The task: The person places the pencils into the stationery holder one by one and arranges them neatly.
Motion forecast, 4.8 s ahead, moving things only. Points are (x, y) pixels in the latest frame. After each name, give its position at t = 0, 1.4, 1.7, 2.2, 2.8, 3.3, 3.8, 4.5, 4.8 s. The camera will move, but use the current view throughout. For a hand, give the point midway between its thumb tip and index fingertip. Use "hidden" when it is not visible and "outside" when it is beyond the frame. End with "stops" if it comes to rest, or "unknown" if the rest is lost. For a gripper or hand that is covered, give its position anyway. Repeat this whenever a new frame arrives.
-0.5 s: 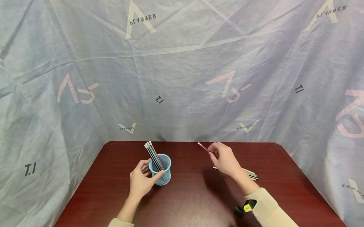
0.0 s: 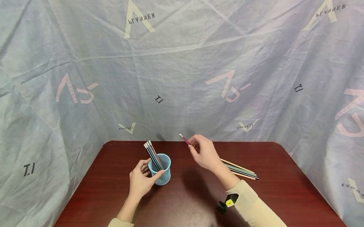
red pencil with white eraser: (193, 149) (164, 151) (164, 154) (163, 156) (159, 158) stops
right hand: (191, 145) (166, 143) (165, 146) (163, 149) (160, 152) (165, 152) (192, 150) (219, 161) (227, 167)

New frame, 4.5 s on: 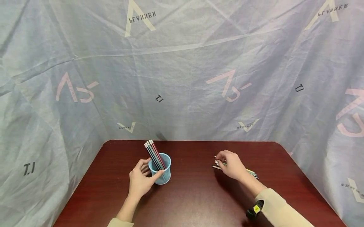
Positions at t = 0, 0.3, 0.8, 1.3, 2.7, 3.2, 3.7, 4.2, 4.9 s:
yellow pencil with white eraser: (234, 172) (234, 172) (234, 172) (234, 173) (213, 154) (201, 149) (186, 145) (173, 141) (162, 152)
right hand: (219, 160) (227, 166) (231, 172) (232, 173) (212, 153) (200, 147) (186, 144) (174, 138) (163, 148)

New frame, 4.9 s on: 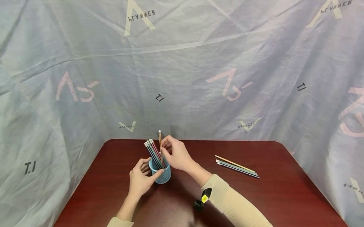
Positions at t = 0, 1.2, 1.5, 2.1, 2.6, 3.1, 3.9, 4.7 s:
yellow pencil with white eraser: (162, 152) (156, 158) stops
right hand: (162, 147) (157, 156) (157, 157) (164, 154) (186, 145) (212, 145) (231, 162) (234, 170)

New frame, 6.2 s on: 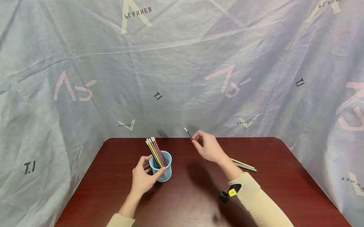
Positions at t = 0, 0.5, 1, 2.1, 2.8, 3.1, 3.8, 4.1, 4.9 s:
dark striped pencil with white eraser: (197, 146) (179, 138) (168, 136) (160, 154) (158, 156) stops
right hand: (195, 141) (179, 134) (171, 133) (161, 147) (159, 150) (158, 150) (180, 143) (191, 142) (219, 148)

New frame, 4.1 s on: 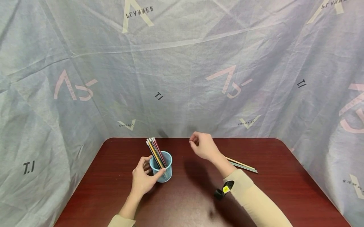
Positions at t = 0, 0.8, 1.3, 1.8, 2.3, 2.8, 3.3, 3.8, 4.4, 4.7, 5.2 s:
black pencil with white eraser: (237, 166) (237, 166) (237, 166) (237, 166) (237, 166) (236, 166) (236, 168) (232, 162) (216, 152) (207, 147) (193, 143)
right hand: (192, 142) (219, 149) (229, 153) (231, 159) (233, 164) (234, 164) (233, 167) (229, 161) (214, 150) (205, 145) (191, 140)

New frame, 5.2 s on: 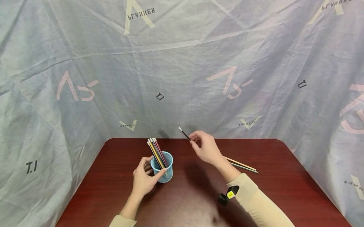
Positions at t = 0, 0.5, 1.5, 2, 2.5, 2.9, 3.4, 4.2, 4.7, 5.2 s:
black pencil with white eraser: (194, 143) (181, 139) (167, 151) (163, 153) (161, 155) stops
right hand: (192, 140) (182, 136) (168, 145) (164, 148) (162, 151) (162, 152) (179, 146) (221, 148) (232, 157) (234, 165)

